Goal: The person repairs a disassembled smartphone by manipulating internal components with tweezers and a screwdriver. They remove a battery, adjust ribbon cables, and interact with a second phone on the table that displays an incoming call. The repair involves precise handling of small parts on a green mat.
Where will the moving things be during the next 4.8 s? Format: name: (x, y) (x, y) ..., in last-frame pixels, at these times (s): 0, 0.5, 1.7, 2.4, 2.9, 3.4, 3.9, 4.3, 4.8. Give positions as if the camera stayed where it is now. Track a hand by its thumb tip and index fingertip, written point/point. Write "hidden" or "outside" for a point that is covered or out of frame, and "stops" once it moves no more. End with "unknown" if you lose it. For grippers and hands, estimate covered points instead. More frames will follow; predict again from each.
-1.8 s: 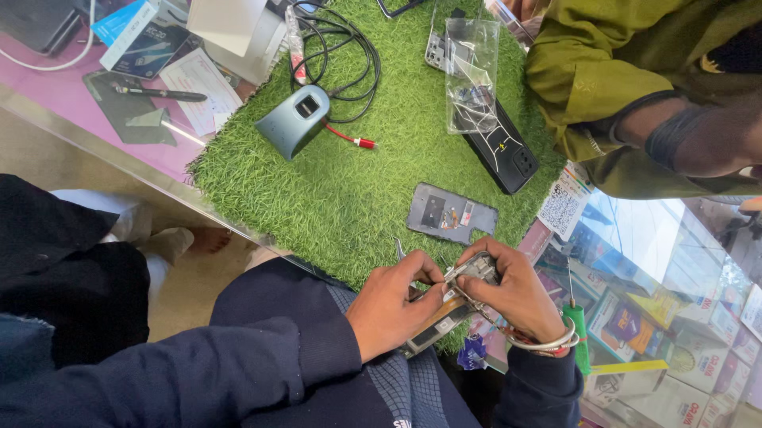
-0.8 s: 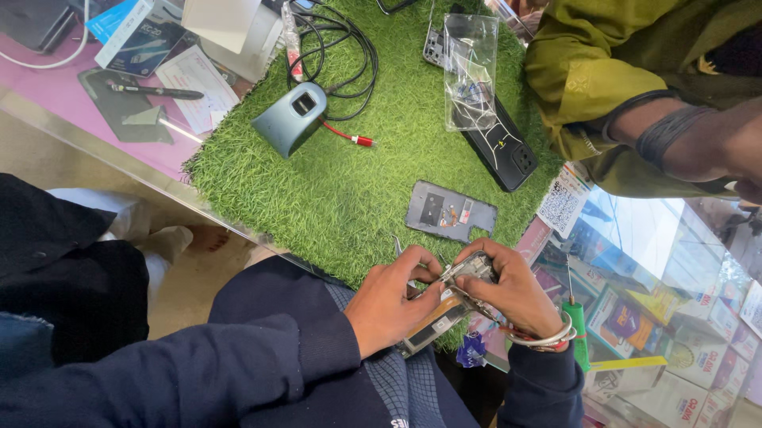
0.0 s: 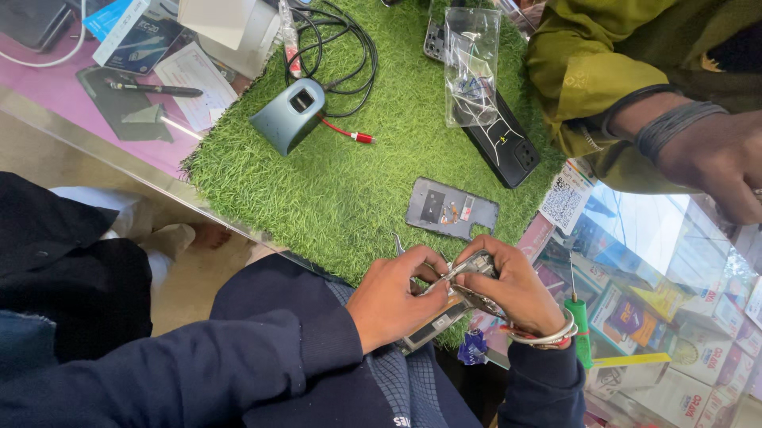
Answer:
disassembled smartphone: (446, 306) (438, 305) (435, 298) (427, 306) (418, 314) (417, 320) (422, 322) (431, 322) (435, 315)
smartphone with green-striped screen: hidden hidden hidden (336, 179) (345, 169) (341, 188) (355, 190) stops
left hand: (447, 291)/(441, 270) (455, 275)/(444, 266) outside (343, 219)/(286, 168) (362, 194)/(308, 146) (342, 265)/(332, 219) (417, 290)/(419, 271) (430, 307)/(425, 293) (427, 316)/(440, 278)
right hand: (462, 279)/(460, 268) (461, 275)/(456, 260) (454, 273)/(452, 259) (449, 282)/(449, 268) (440, 290)/(439, 273) (437, 294)/(437, 279) (434, 303)/(436, 287) (438, 304)/(438, 284) (443, 300)/(442, 281)

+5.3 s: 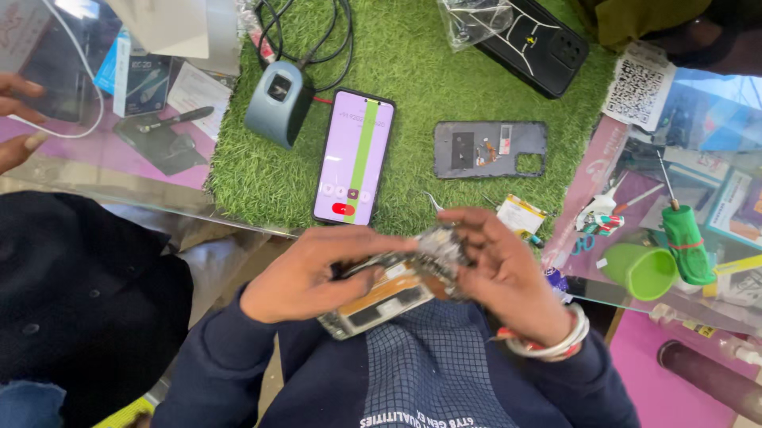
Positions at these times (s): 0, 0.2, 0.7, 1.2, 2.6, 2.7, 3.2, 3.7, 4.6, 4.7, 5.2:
disassembled smartphone: (391, 283) (366, 307) (371, 313) (374, 310) (378, 315) (378, 316) (380, 316) (379, 316) (376, 317) (375, 317) (382, 317)
metal tweezers: (436, 206) (436, 206) (450, 218) (513, 283) (461, 304) (464, 305) (462, 307) (461, 304) (459, 308) (459, 313) (462, 323)
left hand: (374, 277)/(409, 243) (341, 305)/(387, 284) (346, 308)/(379, 295) (353, 305)/(383, 290) (357, 310)/(390, 295) (353, 313)/(390, 299) (356, 316)/(391, 303) (358, 315)/(391, 302) (372, 286)/(388, 258) (384, 292)/(391, 267) (383, 302)/(381, 286)
right hand: (455, 277)/(444, 216) (420, 301)/(415, 242) (446, 229)/(454, 210) (501, 290)/(482, 270) (423, 302)/(426, 285) (424, 304)/(429, 286) (422, 306)/(425, 288) (422, 303)/(426, 285) (419, 307)/(424, 287) (419, 310)/(424, 291) (420, 309)/(426, 293)

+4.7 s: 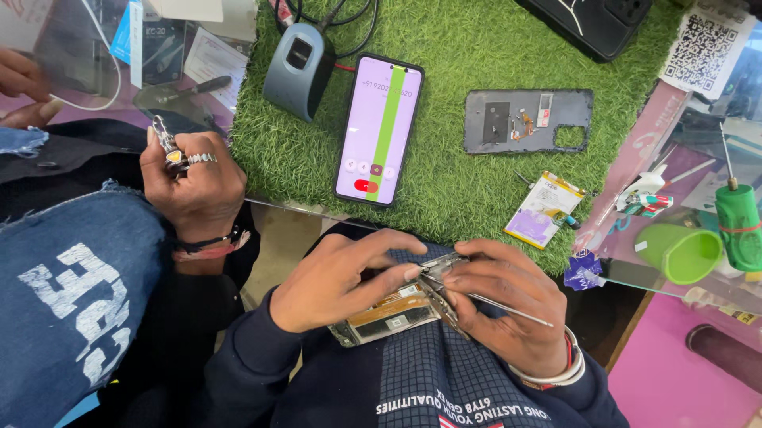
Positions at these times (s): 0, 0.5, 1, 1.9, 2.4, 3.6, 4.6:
metal tweezers: (493, 303) (496, 315) (499, 316) (499, 311) (500, 316) (500, 317) (505, 338)
left hand: (410, 276)/(419, 248) (409, 285)/(407, 267) (407, 285)/(403, 268) (409, 286)/(408, 270) (403, 295)/(415, 263) (394, 299)/(417, 287) (405, 292)/(407, 264)
right hand: (448, 295)/(454, 276) (450, 294)/(457, 279) (449, 297)/(461, 282) (449, 294)/(460, 279) (447, 299)/(459, 283) (466, 316)/(456, 291) (455, 325)/(457, 302)

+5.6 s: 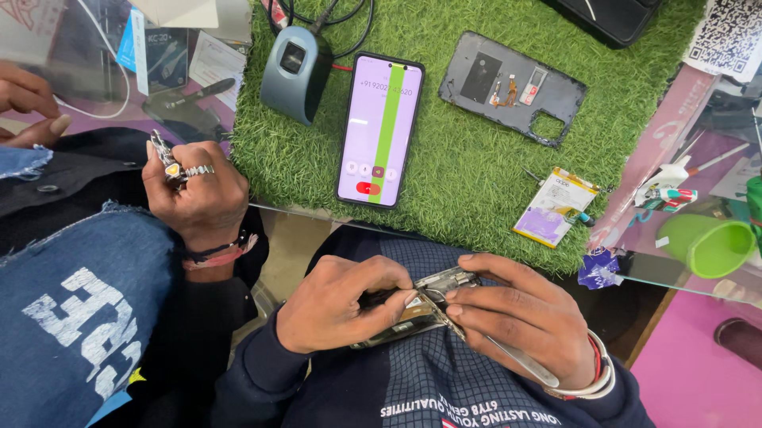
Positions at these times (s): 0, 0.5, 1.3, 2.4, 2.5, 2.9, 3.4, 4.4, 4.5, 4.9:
metal tweezers: (506, 348) (506, 350) (508, 347) (498, 323) (497, 322) (498, 319) (499, 320) (496, 318) (495, 317) (527, 286)
left hand: (405, 300)/(403, 285) (405, 305)/(402, 288) (403, 306)/(401, 292) (389, 302)/(414, 288) (391, 302)/(413, 289) (392, 302)/(412, 289) (392, 301)/(413, 288) (390, 300)/(411, 290) (393, 298)/(411, 287) (392, 290)/(407, 281)
right hand: (456, 324)/(457, 304) (455, 326)/(456, 306) (455, 325)/(455, 305) (460, 309)/(458, 288) (458, 305)/(458, 287) (459, 304)/(459, 286) (457, 307)/(459, 285) (458, 303)/(459, 285) (457, 303)/(458, 286) (480, 280)/(493, 262)

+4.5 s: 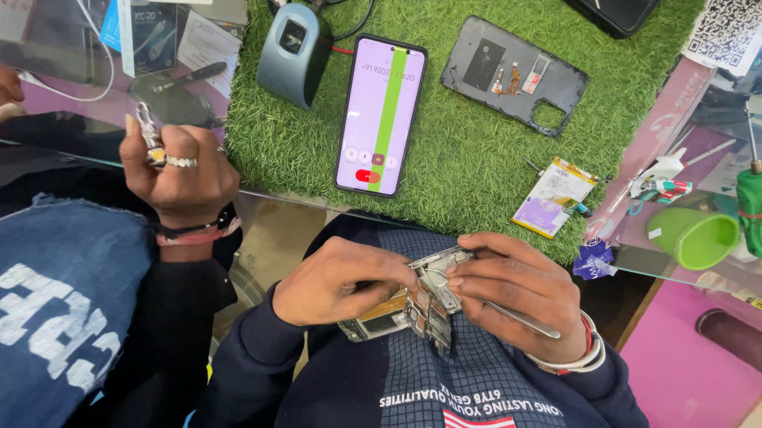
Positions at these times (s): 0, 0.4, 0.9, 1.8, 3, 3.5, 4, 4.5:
disassembled smartphone: (407, 296) (411, 292) (408, 287) (371, 293) (402, 275) (407, 273) (396, 269) (387, 262)
metal tweezers: (504, 310) (539, 279) (516, 199) (483, 167) stops
green-handled screwdriver: (751, 203) (751, 203) (751, 203) (751, 203) (751, 203) outside (717, 270) (500, 299)
left hand: (392, 291)/(412, 280) (391, 283)/(407, 274) (386, 274)/(401, 268) (339, 287)/(352, 275) (383, 262)/(399, 254) (388, 259)/(404, 253) (378, 256)/(398, 252) (367, 253)/(392, 242)
right hand: (459, 296)/(460, 278) (484, 272)/(497, 255) (498, 228)/(520, 210) (416, 199)/(421, 186) (656, 229)/(664, 229) (741, 223)/outside (756, 278)/(708, 262) (525, 339)/(524, 282)

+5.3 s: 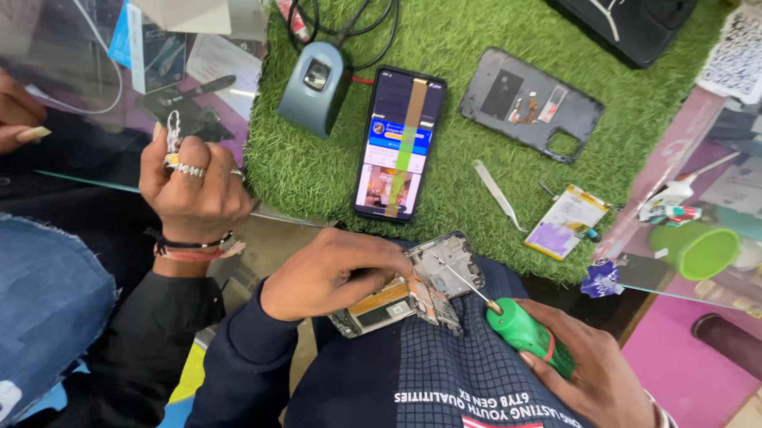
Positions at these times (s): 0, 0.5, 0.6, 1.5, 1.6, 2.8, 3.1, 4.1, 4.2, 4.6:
left hand: (381, 280)/(410, 268) (383, 286)/(409, 278) (382, 287)/(406, 277) (382, 285)/(408, 275) (385, 285)/(409, 275) (409, 264)/(406, 254) stops

